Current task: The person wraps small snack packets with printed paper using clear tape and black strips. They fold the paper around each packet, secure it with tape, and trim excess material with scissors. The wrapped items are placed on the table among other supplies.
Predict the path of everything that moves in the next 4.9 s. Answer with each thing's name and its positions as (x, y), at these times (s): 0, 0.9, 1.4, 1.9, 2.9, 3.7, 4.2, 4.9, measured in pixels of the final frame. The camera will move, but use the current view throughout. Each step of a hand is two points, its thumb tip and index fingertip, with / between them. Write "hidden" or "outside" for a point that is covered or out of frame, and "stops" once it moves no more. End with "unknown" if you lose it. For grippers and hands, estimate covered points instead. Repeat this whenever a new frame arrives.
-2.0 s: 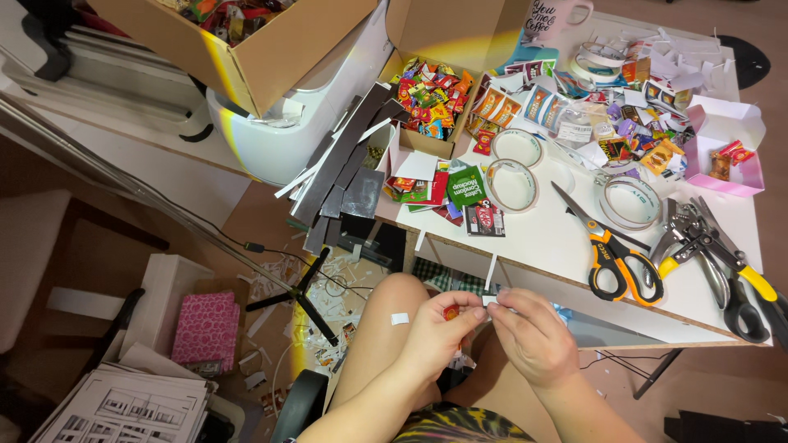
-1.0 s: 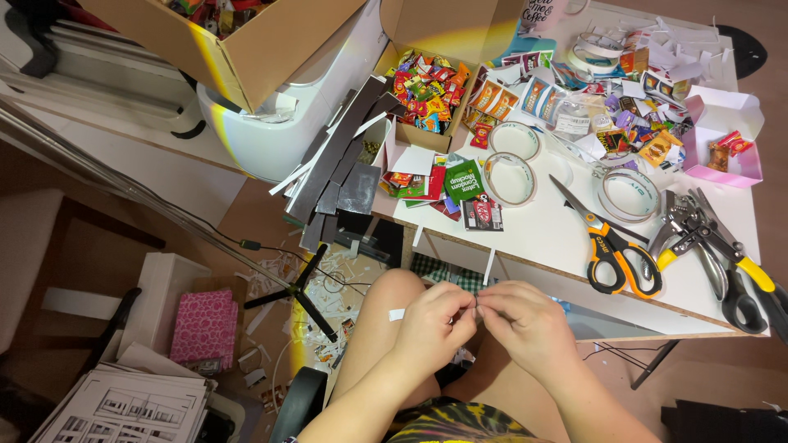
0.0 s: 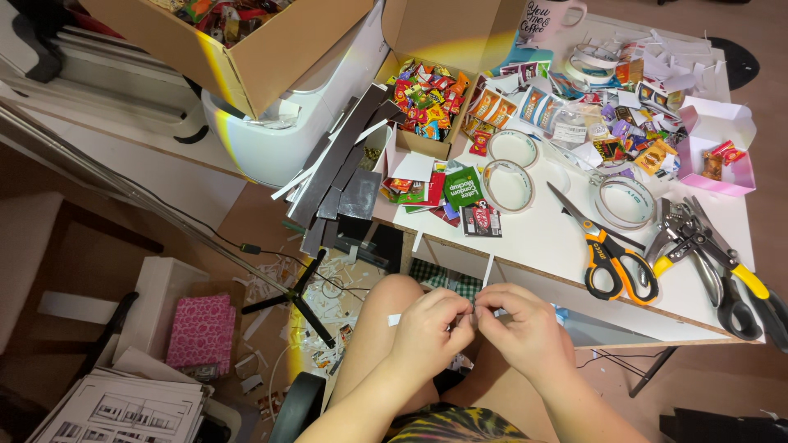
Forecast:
orange and black scissors: (600, 242) (600, 242) (600, 242) (600, 242) (591, 235) (576, 229) (453, 262) (375, 265)
small orange snack packet: hidden (444, 335) (446, 279) (422, 293) (348, 279) (324, 257) (324, 257) (319, 264)
small black magnet piece: (473, 306) (468, 295) (460, 252) (428, 250) (357, 253) (320, 224) (322, 223) (304, 222)
left hand: (469, 313)/(467, 313) (460, 302)/(456, 301) (455, 252)/(454, 253) (427, 261)/(432, 267) (336, 248)/(336, 244) (306, 217)/(309, 221) (309, 216)/(311, 223) (305, 223)/(305, 229)
right hand: (481, 309)/(476, 308) (480, 304)/(476, 300) (480, 262)/(477, 263) (511, 265)/(505, 266) (616, 266)/(611, 240) (586, 266)/(606, 234) (477, 300)/(459, 244) (403, 283)/(379, 253)

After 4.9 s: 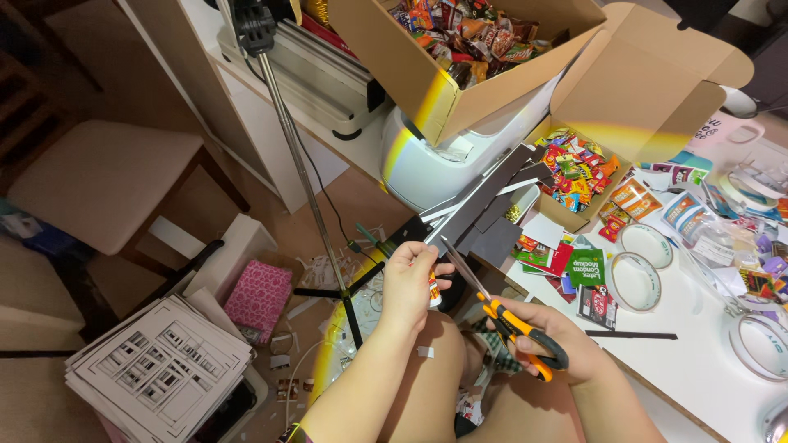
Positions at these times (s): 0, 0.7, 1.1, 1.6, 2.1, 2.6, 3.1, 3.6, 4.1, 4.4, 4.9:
orange and black scissors: (502, 316) (497, 312) (489, 311) (482, 310) (471, 309) (570, 327) (702, 350) (709, 350) stops
small orange snack packet: (433, 290) (432, 287) (429, 287) (424, 288) (419, 288) (437, 312) (541, 361) (564, 361) (551, 361) (548, 359) (543, 361)
small black magnet piece: (433, 247) (430, 239) (426, 239) (422, 239) (417, 241) (448, 255) (579, 321) (610, 355) (588, 351) (590, 354) (649, 355)
left hand: (434, 248)/(432, 253) (432, 248)/(429, 253) (428, 249)/(427, 256) (423, 248)/(423, 253) (418, 249)/(421, 254) (448, 267)/(444, 272) (575, 323)/(568, 320) (600, 350)/(599, 352) (586, 349)/(585, 355) (579, 350)/(581, 353) (572, 369)/(580, 374)
right hand: (515, 341)/(488, 300) (505, 341)/(489, 294) (498, 337)/(477, 290) (486, 335)/(479, 286) (472, 331)/(470, 293) (573, 355)/(570, 310) (701, 385)/(692, 375) (623, 367)/(618, 352) (592, 358)/(587, 346) (604, 354)/(599, 352) (670, 359)/(666, 361)

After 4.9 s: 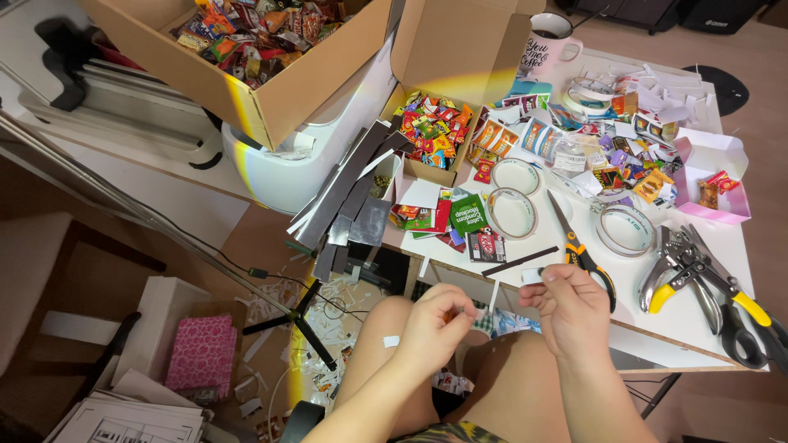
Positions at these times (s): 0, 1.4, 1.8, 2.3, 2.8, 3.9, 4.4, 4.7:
small orange snack packet: (447, 316) (485, 199) (476, 202) stops
small black magnet piece: (532, 276) (538, 295) (498, 300) (487, 303) (482, 300) (478, 307) stops
left hand: (469, 315)/(475, 317) (497, 227)/(499, 210) (497, 306)/(502, 300) (485, 309)/(490, 301) (475, 311)/(479, 301) (472, 317)/(478, 309) stops
right hand: (548, 272)/(546, 276) (554, 296)/(546, 298) (512, 300)/(511, 294) (495, 308)/(489, 300) (489, 312)/(484, 304) (485, 314)/(482, 314) stops

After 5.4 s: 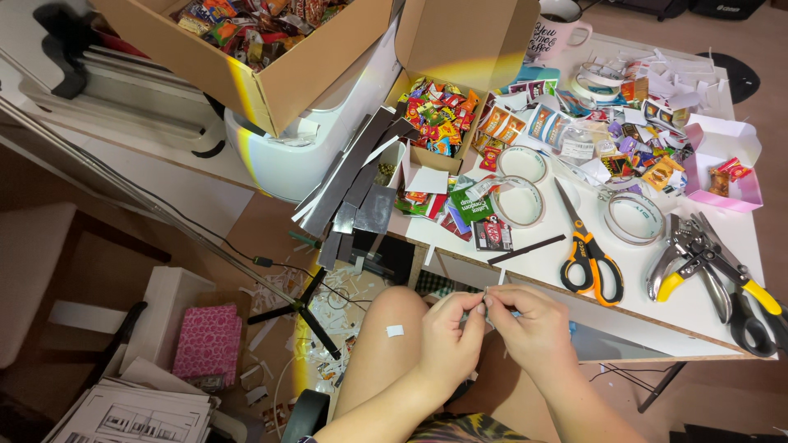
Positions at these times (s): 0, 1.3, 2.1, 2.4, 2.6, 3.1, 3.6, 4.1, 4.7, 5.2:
small black magnet piece: (484, 297) (487, 294) (485, 298) (486, 292) (486, 297) (480, 294) hidden hidden hidden (457, 286)
left hand: (478, 306)/(485, 300) (481, 300)/(483, 295) (479, 301)/(480, 301) (475, 295)/(477, 295) (479, 299)/(481, 301) (472, 299)/(474, 298) (477, 311)/(503, 294) (482, 304)/(506, 284) (486, 311)/(500, 287) (458, 288)/(459, 276)
right hand: (493, 301)/(486, 302) (493, 301)/(490, 287) (495, 300)/(490, 298) (502, 296)/(493, 287) (495, 303)/(490, 299) (516, 290)/(505, 295) (502, 287)/(491, 289) (507, 285)/(495, 278) (504, 286)/(498, 280) (511, 291)/(496, 303)

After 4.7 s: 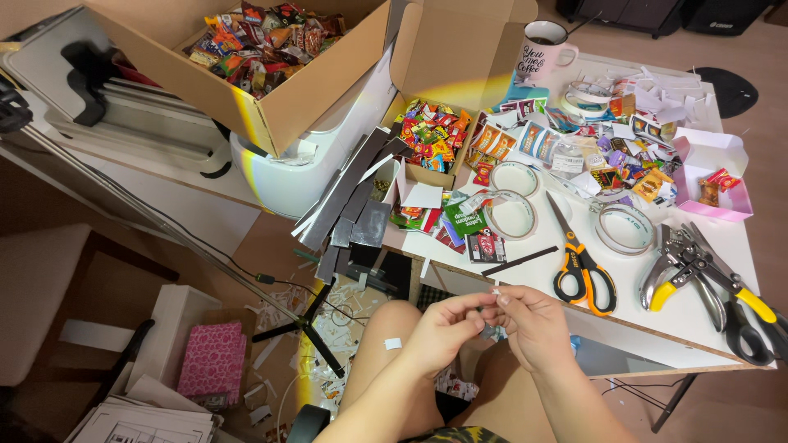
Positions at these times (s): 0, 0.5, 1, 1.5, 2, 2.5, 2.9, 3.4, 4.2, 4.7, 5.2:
small black magnet piece: hidden (453, 298) (456, 296) (458, 299) (466, 300) (480, 296) (477, 299) (473, 295) (478, 298) (478, 297) (474, 305)
white tape roll: (510, 214) (510, 214) (510, 214) (510, 214) (537, 208) (522, 265) (526, 268) (529, 276) (519, 274) (535, 275) (532, 287)
left hand: (482, 322)/(494, 298) (454, 300)/(454, 288) (450, 299)/(448, 290) (452, 300)/(449, 287) (458, 302)/(461, 293) (475, 300)/(475, 293) (470, 301)/(468, 297) (465, 299)/(464, 291) (469, 303)/(472, 293) (474, 303)/(470, 296) (482, 304)/(483, 306)
right hand: (500, 297)/(493, 291) (506, 301)/(492, 314) (525, 316)/(498, 311) (503, 299)/(492, 292) (526, 229)/(528, 223) (502, 290)/(500, 280) (495, 290)/(497, 276) (489, 303)/(497, 294) (490, 300)/(490, 296) (491, 297)/(499, 287) (493, 310)/(495, 298)

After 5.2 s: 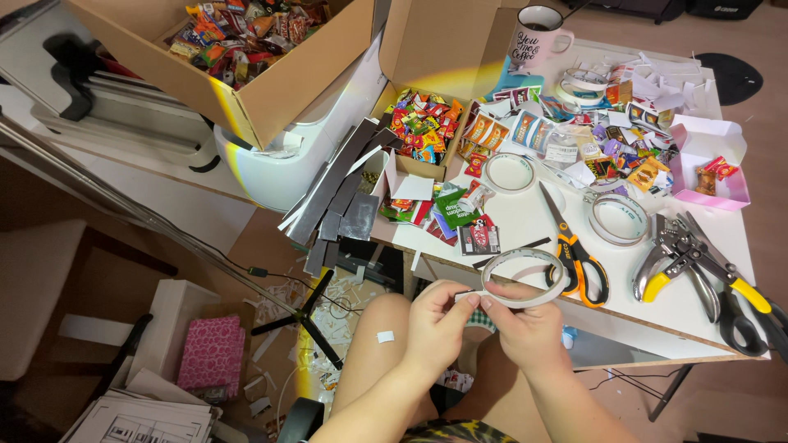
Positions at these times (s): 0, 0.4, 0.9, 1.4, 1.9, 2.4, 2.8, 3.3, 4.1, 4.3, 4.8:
small black magnet piece: (467, 297) (460, 289) (435, 276) (455, 284) (480, 291) (489, 295) (475, 294) (474, 291) (478, 295) stops
white tape roll: (523, 278) (506, 275) (553, 245) (529, 219) stops
left hand: (473, 295)/(475, 298) (469, 290)/(471, 291) (445, 277)/(457, 270) (453, 283)/(453, 288) (473, 287)/(474, 303) (485, 302)/(482, 320) (467, 297)/(472, 295) (463, 296)/(470, 301) (470, 303)/(475, 308) stops
right hand: (486, 302)/(488, 289) (484, 290)/(484, 281) (521, 261)/(517, 259) (505, 254)/(506, 250) (488, 292)/(485, 297) (500, 282)/(491, 295) (483, 297)/(478, 295) (482, 302)/(481, 297) (487, 305)/(483, 300) stops

